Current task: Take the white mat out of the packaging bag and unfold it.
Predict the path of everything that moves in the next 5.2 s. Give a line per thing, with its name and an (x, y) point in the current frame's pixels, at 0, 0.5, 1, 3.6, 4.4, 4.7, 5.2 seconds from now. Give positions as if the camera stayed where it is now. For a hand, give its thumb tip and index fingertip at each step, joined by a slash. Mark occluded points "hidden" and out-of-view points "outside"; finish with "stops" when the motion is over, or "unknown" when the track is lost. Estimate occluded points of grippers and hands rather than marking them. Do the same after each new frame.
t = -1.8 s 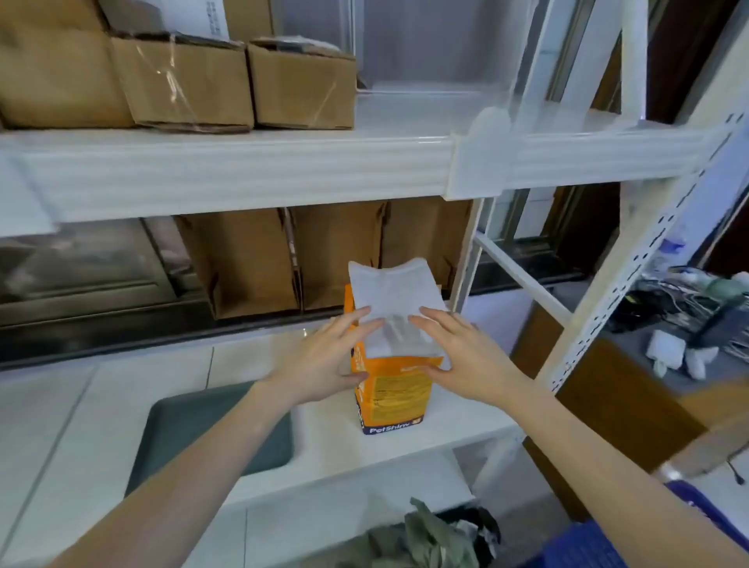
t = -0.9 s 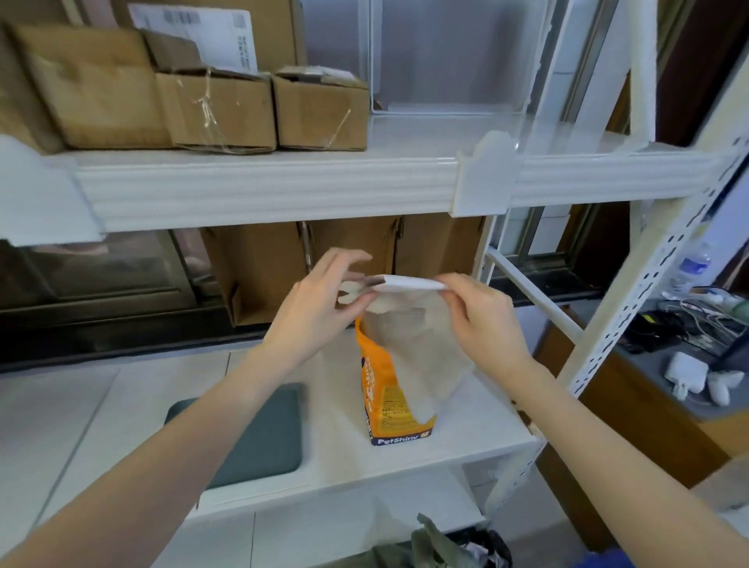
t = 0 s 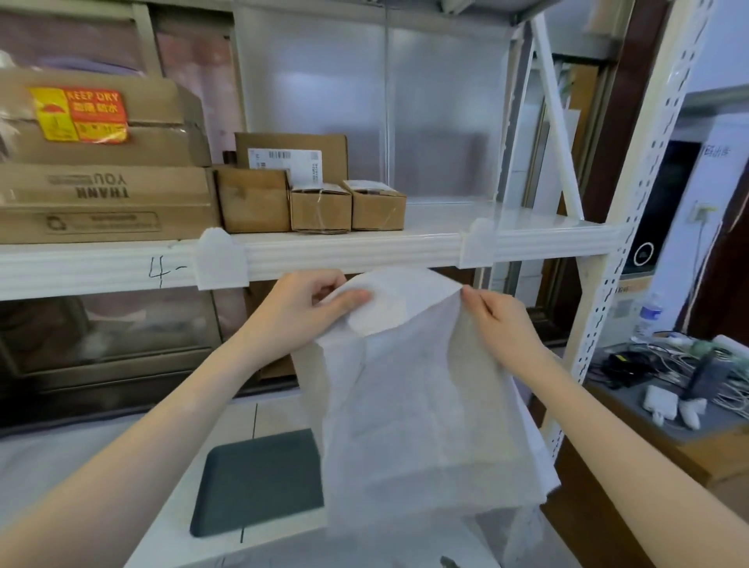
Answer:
white mat: (415, 398) (328, 468) (328, 427) (216, 424) (245, 457) (270, 430) (252, 415)
left hand: (369, 291)/(339, 315) (362, 272)/(332, 308) (320, 355)/(310, 306) (65, 308)/(104, 263) (266, 359)/(247, 347) (252, 342)/(218, 368) (216, 333)/(224, 333)
right hand: (463, 289)/(461, 321) (341, 332)/(353, 267) (389, 303)/(368, 302) (260, 347)/(272, 350) (233, 358)/(237, 343) (234, 334)/(234, 321) (241, 349)/(242, 322)

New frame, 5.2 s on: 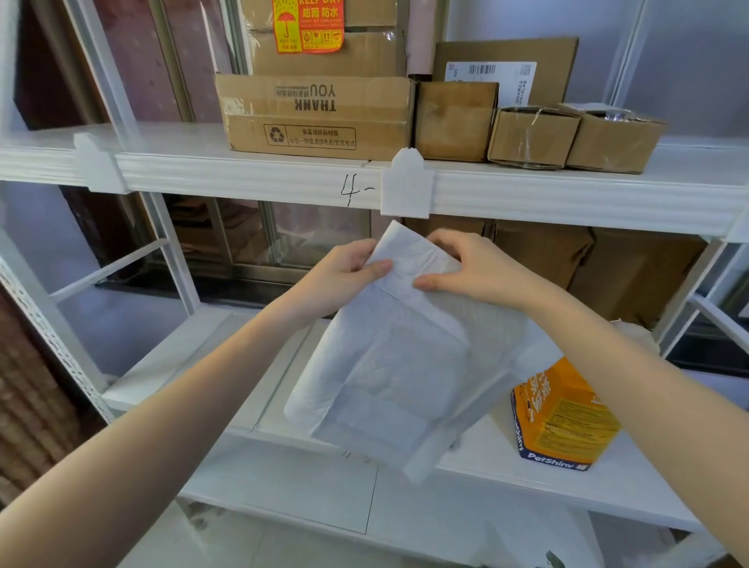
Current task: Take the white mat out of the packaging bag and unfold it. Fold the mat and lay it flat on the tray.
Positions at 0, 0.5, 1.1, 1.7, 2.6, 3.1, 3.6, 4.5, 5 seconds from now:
white mat: (410, 351) (403, 339) (376, 387) (396, 359) (401, 365) (395, 389) (396, 400) (393, 392) (392, 384)
left hand: (393, 262)/(396, 264) (380, 302)/(378, 308) (361, 316)/(367, 326) (331, 337)/(320, 313) (356, 360)/(356, 326) (346, 375)/(363, 356) (368, 393)/(370, 377) (362, 428)/(381, 422) (361, 395)/(376, 390)
right hand: (412, 283)/(415, 256) (430, 254)/(440, 247) (424, 301)/(423, 302) (471, 330)/(470, 321) (455, 387)/(452, 369) (457, 403)/(449, 387) (441, 417)/(443, 401) (411, 445)/(406, 415) (431, 418)/(413, 389)

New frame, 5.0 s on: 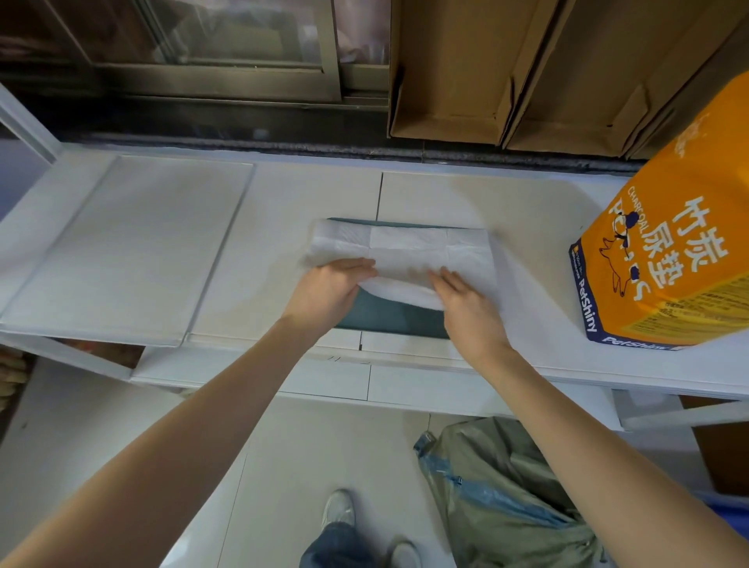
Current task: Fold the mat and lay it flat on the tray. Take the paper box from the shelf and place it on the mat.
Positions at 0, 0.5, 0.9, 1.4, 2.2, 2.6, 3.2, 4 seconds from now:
white mat: (404, 265) (393, 273) (427, 293) stops
left hand: (345, 280)/(371, 269) (344, 317)/(367, 306) (382, 313)/(377, 275) (398, 255)/(391, 171) unknown
right hand: (464, 305)/(432, 261) (434, 323)/(419, 292) (412, 306)/(423, 270) (461, 236)/(465, 158) unknown

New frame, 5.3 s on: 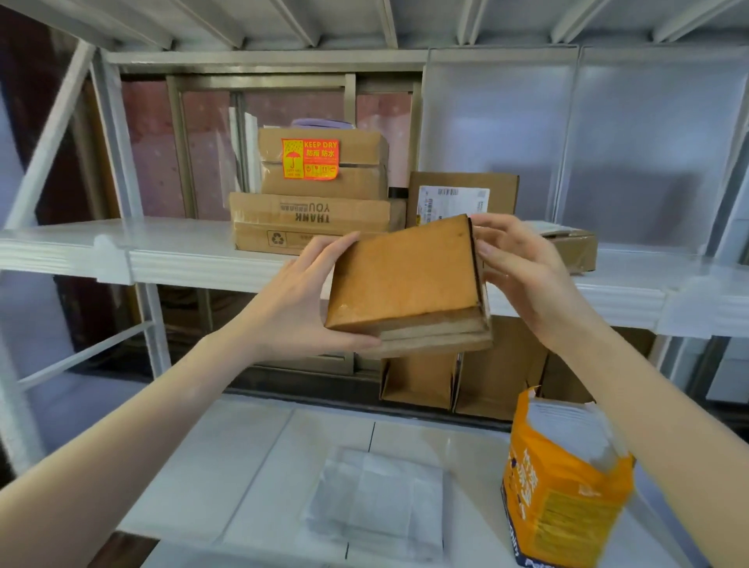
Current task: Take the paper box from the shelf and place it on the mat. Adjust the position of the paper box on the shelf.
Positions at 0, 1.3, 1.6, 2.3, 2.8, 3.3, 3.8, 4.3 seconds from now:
small plain brown box: (410, 287) (382, 463) (379, 481) (383, 484) (380, 480) (380, 480) (380, 480) hidden
left hand: (381, 341)/(363, 231) (346, 499)/(343, 433) (352, 517)/(354, 461) (361, 508)/(361, 453) (361, 478)/(361, 420) (354, 420)/(364, 352) (324, 257)/(323, 210) (341, 217)/(339, 175)
right hand: (468, 242)/(459, 221) (390, 483)/(405, 430) (390, 503)/(400, 448) (401, 511)/(411, 457) (393, 471)/(402, 419) (390, 413)/(386, 351) (382, 253)/(389, 213) (338, 219)/(364, 169)

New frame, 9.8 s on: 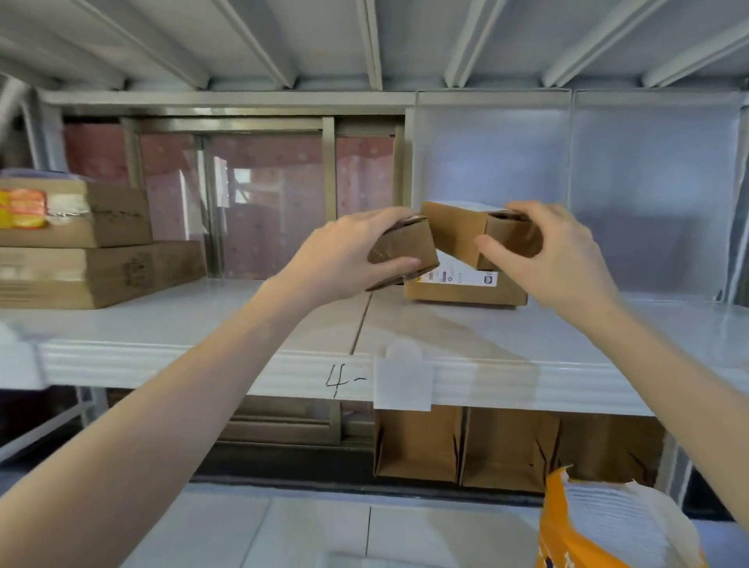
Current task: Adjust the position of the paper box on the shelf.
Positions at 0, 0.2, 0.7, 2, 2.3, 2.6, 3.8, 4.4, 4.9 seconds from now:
small narrow box with white label: (400, 251) (289, 253) (131, 267) (142, 285) stops
small narrow box with white label: (482, 235) (365, 232) (191, 251) (193, 291) stops
larger box with white shipping label: (466, 275) (466, 275) (466, 275) (466, 275) (466, 275) (470, 264) (266, 190) outside outside
left hand: (419, 255)/(420, 207) (305, 259)/(309, 215) (137, 278)/(153, 237) (231, 241)/(242, 190) (375, 242)/(376, 191) (441, 252)/(437, 200) (213, 189)/(192, 122) outside outside
right hand: (479, 236)/(498, 203) (361, 235)/(384, 203) (172, 256)/(205, 230) (260, 245)/(285, 193) (404, 251)/(423, 196) (480, 257)/(496, 206) (278, 182)/(312, 119) outside outside

